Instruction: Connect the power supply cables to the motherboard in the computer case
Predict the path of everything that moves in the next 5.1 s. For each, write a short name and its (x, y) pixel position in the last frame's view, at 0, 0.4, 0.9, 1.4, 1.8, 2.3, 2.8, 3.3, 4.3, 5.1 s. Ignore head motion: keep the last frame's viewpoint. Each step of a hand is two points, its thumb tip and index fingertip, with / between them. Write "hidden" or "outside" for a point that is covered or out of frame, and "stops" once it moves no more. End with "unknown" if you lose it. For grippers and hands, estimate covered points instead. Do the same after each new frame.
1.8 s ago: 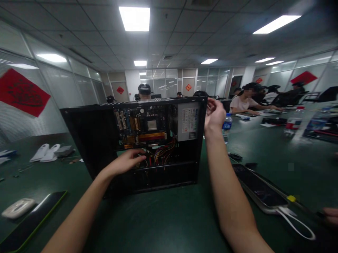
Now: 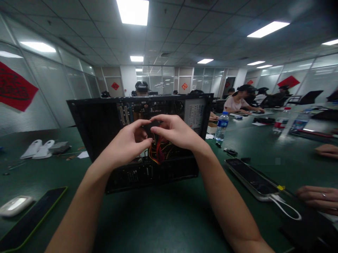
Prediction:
power supply cable bundle with black connector: (157, 148) (159, 147) (159, 148) (159, 147) (162, 146) (164, 152) (162, 149) (154, 146) (154, 151) (153, 152)
left hand: (156, 141)/(154, 125) (151, 144)/(152, 127) (152, 144)/(153, 128) (152, 143)/(152, 127) (152, 143)/(153, 124) (150, 147)/(151, 127) (150, 144)/(153, 124) (147, 147)/(147, 130) (154, 143)/(150, 152) (152, 147)/(149, 155)
right hand: (149, 131)/(146, 127) (153, 130)/(148, 125) (152, 136)/(145, 128) (150, 134)/(145, 127) (150, 134)/(145, 126) (148, 143)/(138, 130) (148, 141)/(141, 119) (149, 134)/(138, 128) (155, 141)/(154, 139) (157, 145)/(156, 143)

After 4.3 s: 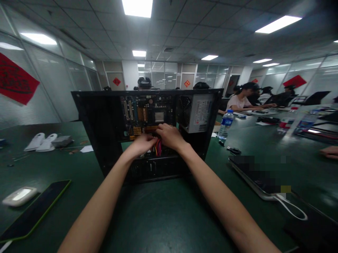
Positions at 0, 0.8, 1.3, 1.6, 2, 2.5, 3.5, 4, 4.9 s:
left hand: (158, 139)/(154, 148) (155, 143)/(152, 151) (155, 143)/(153, 148) (156, 143)/(154, 148) (156, 140)/(152, 149) (155, 141)/(153, 149) (155, 141)/(159, 139) stops
right hand: (159, 137)/(157, 135) (160, 142)/(159, 140) (163, 140)/(160, 138) (164, 141)/(160, 138) (162, 141)/(159, 139) (161, 140)/(158, 138) (165, 138)/(164, 137) (167, 138)/(165, 139) (167, 139)/(165, 140)

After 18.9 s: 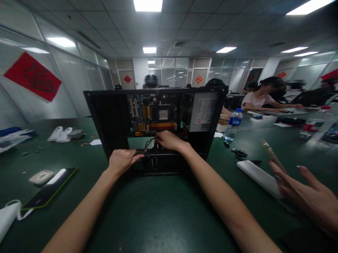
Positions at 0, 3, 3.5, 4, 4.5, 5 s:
power supply cable bundle with black connector: (163, 144) (158, 132) (158, 133) (157, 134) (154, 135) (151, 138)
right hand: (157, 140)/(155, 141) (152, 114)/(151, 122) (151, 113)/(151, 123) (151, 115)/(151, 123) (147, 120)/(147, 128) (145, 124)/(145, 133)

